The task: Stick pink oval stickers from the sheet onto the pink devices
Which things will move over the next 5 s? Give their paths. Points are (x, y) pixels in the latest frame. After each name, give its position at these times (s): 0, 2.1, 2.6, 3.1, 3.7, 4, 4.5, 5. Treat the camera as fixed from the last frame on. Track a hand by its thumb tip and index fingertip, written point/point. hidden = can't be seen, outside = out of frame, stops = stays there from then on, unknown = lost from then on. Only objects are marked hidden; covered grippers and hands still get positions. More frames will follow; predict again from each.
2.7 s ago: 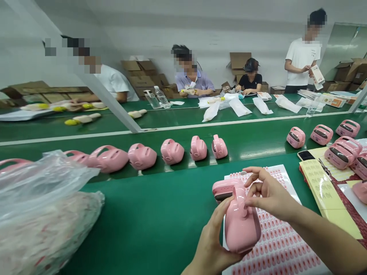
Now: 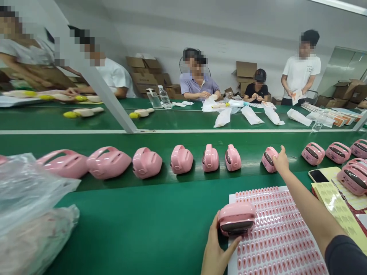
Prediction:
pink device with handle: (270, 160) (298, 165) stops
pink device with handle: (233, 158) (275, 242) (287, 237) (285, 238) (282, 251) (265, 255) (241, 240) (245, 245)
left hand: (235, 232)/(219, 213) (265, 225)/(261, 211) (278, 224)/(268, 210) (279, 227)/(267, 212) (261, 233)/(265, 220) (238, 257)/(247, 228) (222, 239)/(234, 215) (220, 241)/(245, 225)
right hand: (272, 155)/(279, 145) (361, 221)/(356, 229) (300, 234)/(301, 240) (295, 234)/(296, 240) (295, 194)/(290, 185) (281, 186)/(272, 174) (276, 235)/(285, 205) (270, 241)/(284, 210)

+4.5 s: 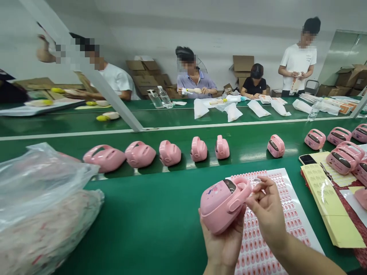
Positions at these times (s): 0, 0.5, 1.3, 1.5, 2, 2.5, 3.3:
pink device with handle: (224, 205) (226, 207) (231, 214) (227, 220) (231, 229) (235, 237) (245, 238)
left hand: (209, 206)/(220, 188) (208, 207)/(227, 194) (199, 220)/(237, 195) (185, 231)/(235, 194) unknown
right hand: (248, 197)/(259, 178) (243, 202)/(256, 180) (241, 218)/(258, 180) (241, 225)/(259, 182) (271, 168)/(269, 159) (260, 173)/(262, 159) (252, 219)/(250, 197)

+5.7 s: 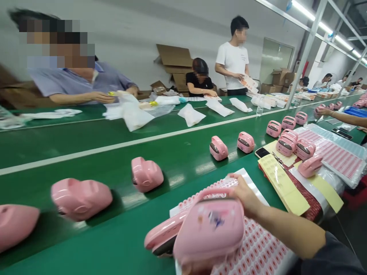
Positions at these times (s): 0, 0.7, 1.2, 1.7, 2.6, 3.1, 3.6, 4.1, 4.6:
pink device with handle: (209, 228) (215, 237) (219, 243) (218, 244) (214, 247) (215, 244) (212, 247) (216, 246) (214, 249)
right hand: (225, 190)/(224, 175) (281, 182)/(280, 185) (281, 179)/(282, 184) (280, 182)/(281, 187) stops

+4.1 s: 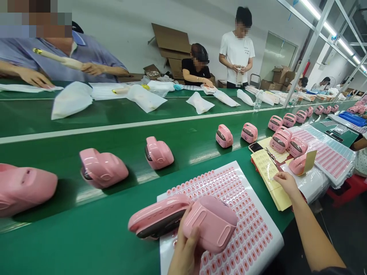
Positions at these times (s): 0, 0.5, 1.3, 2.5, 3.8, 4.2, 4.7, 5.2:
pink device with handle: (210, 223) (209, 226) (215, 221) (203, 249) (149, 256) (144, 261) (139, 267) outside
left hand: (199, 218)/(193, 203) (200, 222)/(193, 205) (207, 213)/(196, 203) (161, 271)/(187, 234) outside/(154, 230) outside/(149, 227) outside/(121, 254) outside
right hand: (273, 176)/(273, 179) (272, 177)/(272, 179) (218, 217)/(224, 214) unknown

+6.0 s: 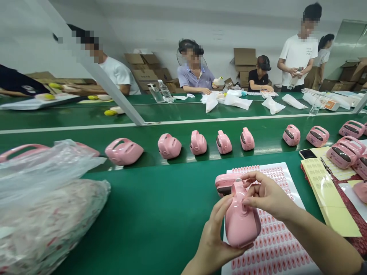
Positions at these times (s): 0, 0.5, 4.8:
pink device with handle: (241, 218) (240, 220) (287, 134)
pink device with handle: (247, 140) (247, 140) (254, 203)
left hand: (240, 246)/(228, 202) (247, 241)/(232, 203) (240, 195)/(240, 185)
right hand: (241, 206)/(240, 182) (242, 206)/(243, 183) (321, 175)/(320, 180)

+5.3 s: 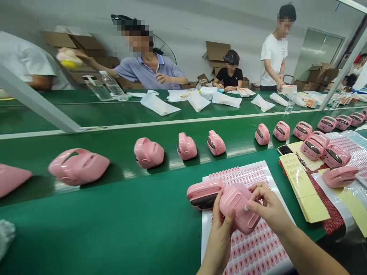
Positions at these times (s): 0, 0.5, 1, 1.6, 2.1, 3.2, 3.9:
pink device with handle: (240, 207) (237, 208) (221, 227) (191, 221) (190, 221) (189, 220) hidden
left hand: (230, 204)/(222, 190) (224, 205)/(218, 191) (190, 224)/(205, 207) (169, 228)/(180, 202) (171, 228)/(192, 202) (168, 227)/(189, 201) unknown
right hand: (247, 203)/(250, 206) (244, 204)/(246, 208) (245, 169)/(240, 156) (226, 182)/(239, 158) (207, 216)/(220, 188) (200, 206)/(210, 170) (234, 168)/(231, 158)

